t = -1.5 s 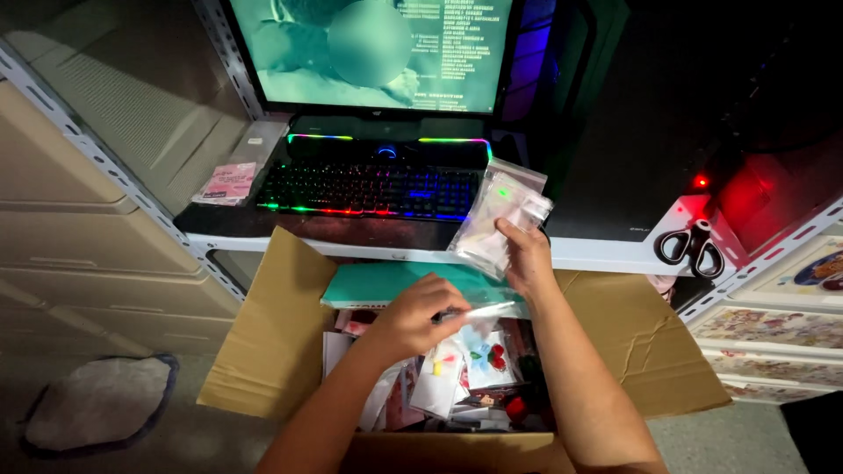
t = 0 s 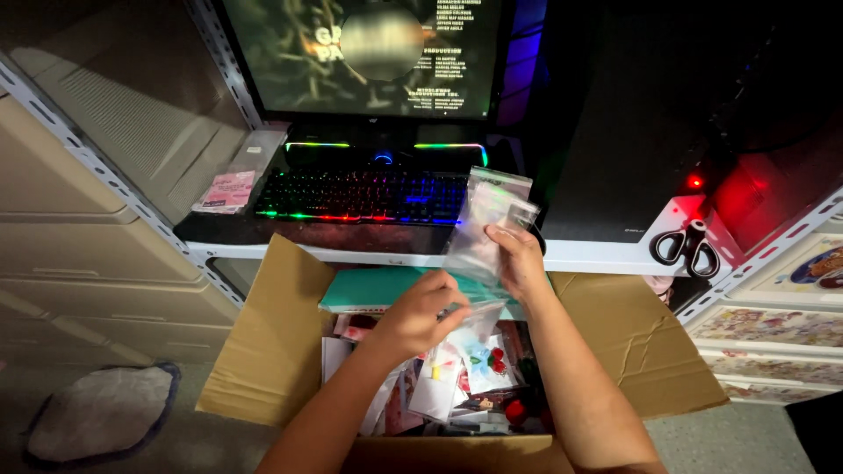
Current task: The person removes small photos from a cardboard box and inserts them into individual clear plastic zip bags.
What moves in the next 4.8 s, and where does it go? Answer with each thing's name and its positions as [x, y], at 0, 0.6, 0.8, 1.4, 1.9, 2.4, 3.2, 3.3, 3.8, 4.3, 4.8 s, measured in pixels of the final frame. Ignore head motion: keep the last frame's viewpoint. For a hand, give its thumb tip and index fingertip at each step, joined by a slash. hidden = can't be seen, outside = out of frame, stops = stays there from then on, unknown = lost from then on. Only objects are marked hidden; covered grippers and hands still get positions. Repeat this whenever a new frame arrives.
small bunch of clear plastic sleeves: [489, 224] [491, 223] [492, 221] [508, 210] [505, 211] [484, 222] [475, 220] [474, 235] [475, 220] [466, 209] [457, 228]
pack of clear bags with red strip: [472, 320] [481, 329] [483, 337] [479, 344] [478, 343] [460, 332] [441, 331] stops
left hand: [466, 308]/[464, 309] [461, 307]/[457, 311] [464, 308]/[459, 313] [455, 315]/[458, 320] [462, 318]/[456, 330] [444, 282]/[450, 264] [459, 228]/[455, 222] [458, 225]/[457, 224] [463, 233]/[458, 230] [437, 222]/[433, 220] [438, 229]/[429, 212]
right hand: [489, 226]/[492, 225] [490, 228]/[494, 227] [492, 227]/[495, 225] [502, 219]/[512, 218] [495, 221]/[508, 216] [473, 229]/[483, 228] [478, 226]/[505, 196] [478, 228]/[502, 193] [480, 224]/[489, 214] [491, 220]/[506, 212] [480, 230]/[488, 215]

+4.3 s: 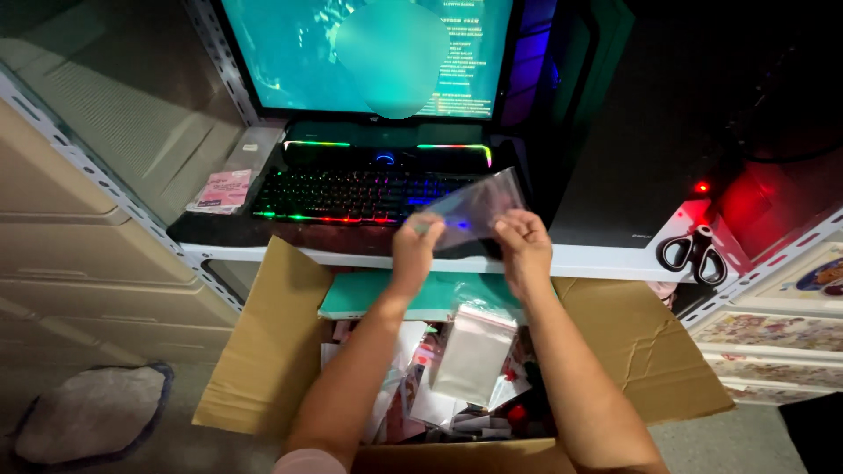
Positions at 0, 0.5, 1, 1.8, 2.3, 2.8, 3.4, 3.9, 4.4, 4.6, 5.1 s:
small bunch of clear plastic sleeves: [472, 211] [461, 229] [461, 229] [463, 233] [464, 232] [463, 232] [464, 232] [463, 232] [473, 223] [472, 222] [464, 231]
left hand: [441, 223]/[437, 222] [442, 231]/[433, 213] [443, 231]/[435, 214] [451, 239]/[443, 223] [450, 239]/[444, 226] [450, 240]/[444, 229] [451, 241]/[445, 228] [448, 239]/[442, 231] [459, 236]/[454, 235] [451, 236]/[446, 233] [440, 237]/[437, 229]
right hand: [497, 222]/[512, 214] [485, 232]/[493, 217] [488, 232]/[487, 226] [480, 234]/[481, 228] [481, 234]/[482, 230] [477, 236]/[480, 230] [478, 237]/[481, 233] [479, 239]/[481, 235] [477, 230]/[480, 227] [485, 229]/[493, 224] [482, 238]/[488, 236]

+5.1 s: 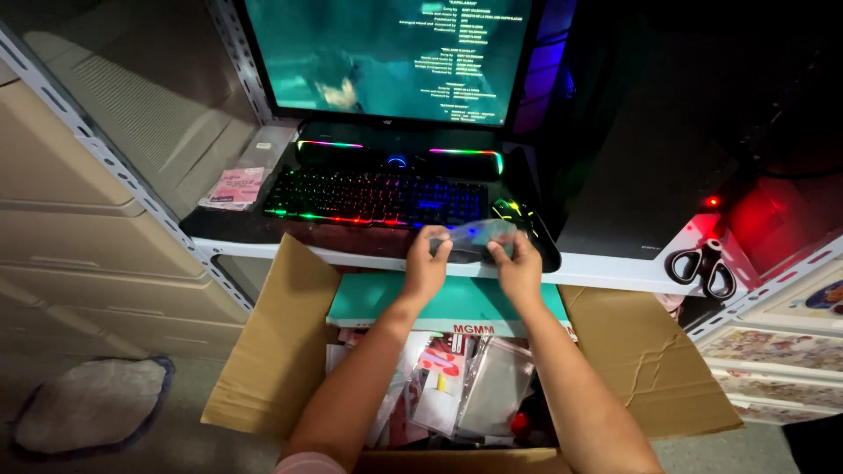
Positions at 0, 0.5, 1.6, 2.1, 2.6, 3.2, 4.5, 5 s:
small bunch of clear plastic sleeves: [473, 237] [471, 237] [479, 224] [516, 223] [515, 225] [513, 227] [538, 214] [482, 235]
pack of clear bags with red strip: [495, 387] [495, 387] [495, 387] [495, 387] [495, 387] [513, 392] [449, 306] [453, 328]
left hand: [448, 242]/[446, 234] [450, 243]/[442, 229] [454, 238]/[448, 232] [489, 262]/[478, 241] [508, 376]/[512, 332] [509, 382]/[520, 349] [436, 293]/[434, 245] [449, 301]/[446, 291]
right hand: [491, 245]/[496, 243] [490, 245]/[495, 241] [486, 241]/[491, 233] [521, 228]/[523, 229] [523, 230]/[523, 234] [523, 232]/[521, 237] [540, 217]/[543, 223] [496, 237]/[498, 235]

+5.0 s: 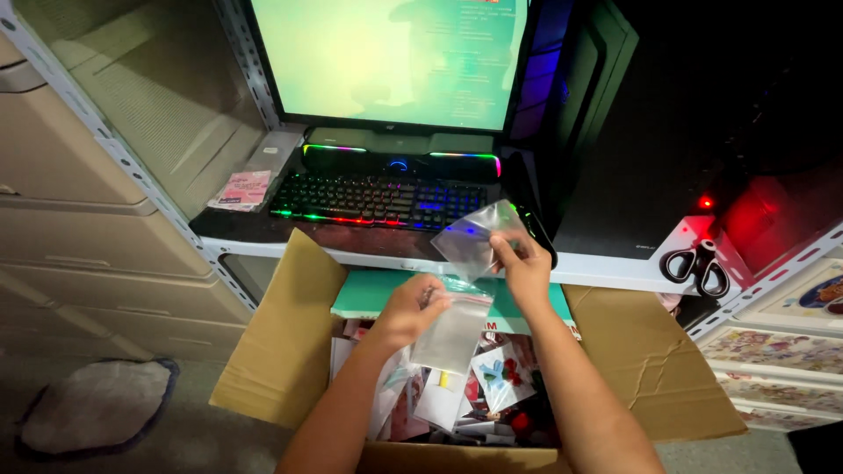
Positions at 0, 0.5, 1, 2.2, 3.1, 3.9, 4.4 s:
small bunch of clear plastic sleeves: [479, 237] [476, 244] [490, 266] [476, 249] [470, 262] [468, 262] [454, 267]
left hand: [447, 302]/[444, 293] [450, 294]/[445, 290] [441, 304]/[444, 291] [451, 294]/[444, 293] [448, 298]/[433, 290] [445, 289]/[433, 285] [440, 283]/[430, 282]
right hand: [493, 240]/[495, 238] [494, 239]/[497, 237] [479, 272]/[483, 266] [490, 244]/[493, 241] [486, 254]/[490, 249] [476, 265]/[481, 264] [461, 275]/[466, 274]

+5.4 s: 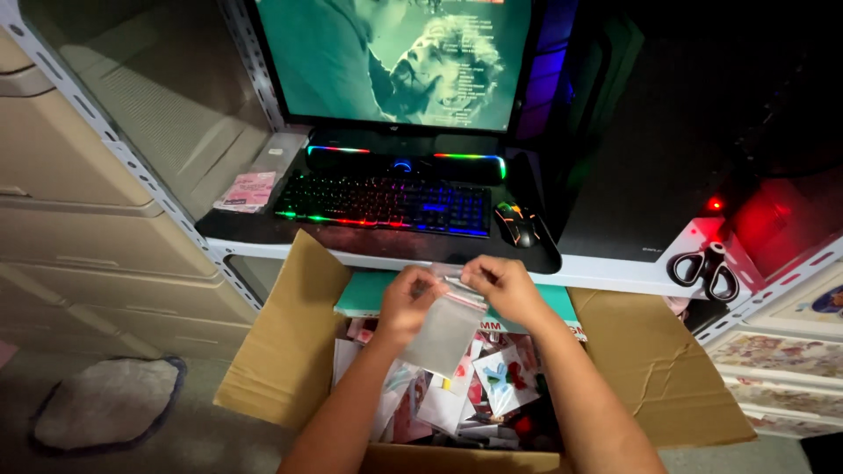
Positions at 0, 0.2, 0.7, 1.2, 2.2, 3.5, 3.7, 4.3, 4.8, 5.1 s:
pack of clear bags with red strip: [443, 334] [444, 332] [444, 333] [442, 334] [443, 336] [445, 343] [446, 341] [461, 334] [469, 330] [471, 330]
left hand: [444, 284]/[435, 282] [447, 284]/[435, 284] [450, 286]/[437, 284] [447, 285]/[436, 284] [448, 286]/[437, 286] [451, 294]/[449, 297] [450, 294]/[448, 299] [451, 293]/[452, 301] [457, 295]/[455, 308] [468, 303]/[460, 302]
right hand: [466, 281]/[464, 279] [467, 287]/[462, 282] [467, 288]/[465, 286] [469, 296]/[465, 293] [463, 293]/[465, 296] [460, 291]/[477, 310] [463, 285]/[480, 303] [464, 284]/[474, 296] stops

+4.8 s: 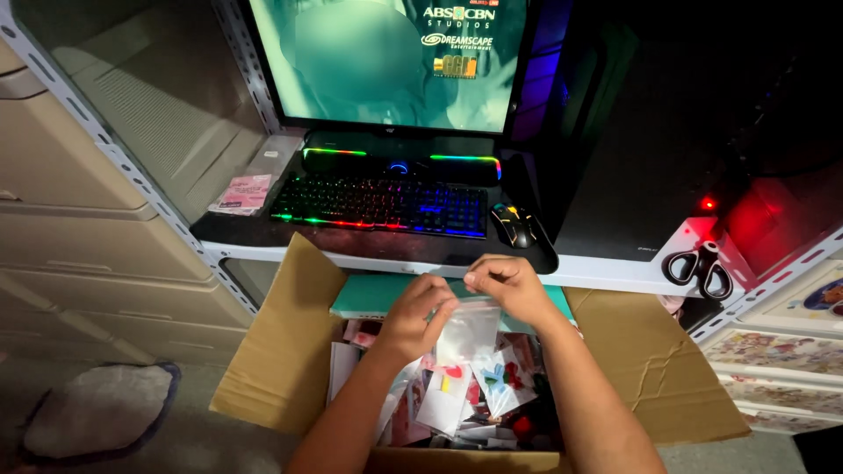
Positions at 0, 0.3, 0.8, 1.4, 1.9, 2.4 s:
left hand: [454, 297]/[452, 310] [465, 305]/[457, 304] [465, 303]/[463, 297] [457, 300]/[460, 294] [436, 284]/[434, 272] [437, 279]/[435, 274]
right hand: [464, 278]/[471, 294] [462, 281]/[469, 294] [463, 279]/[471, 293] [465, 280]/[470, 288] [467, 287]/[463, 278] [468, 281]/[466, 269]

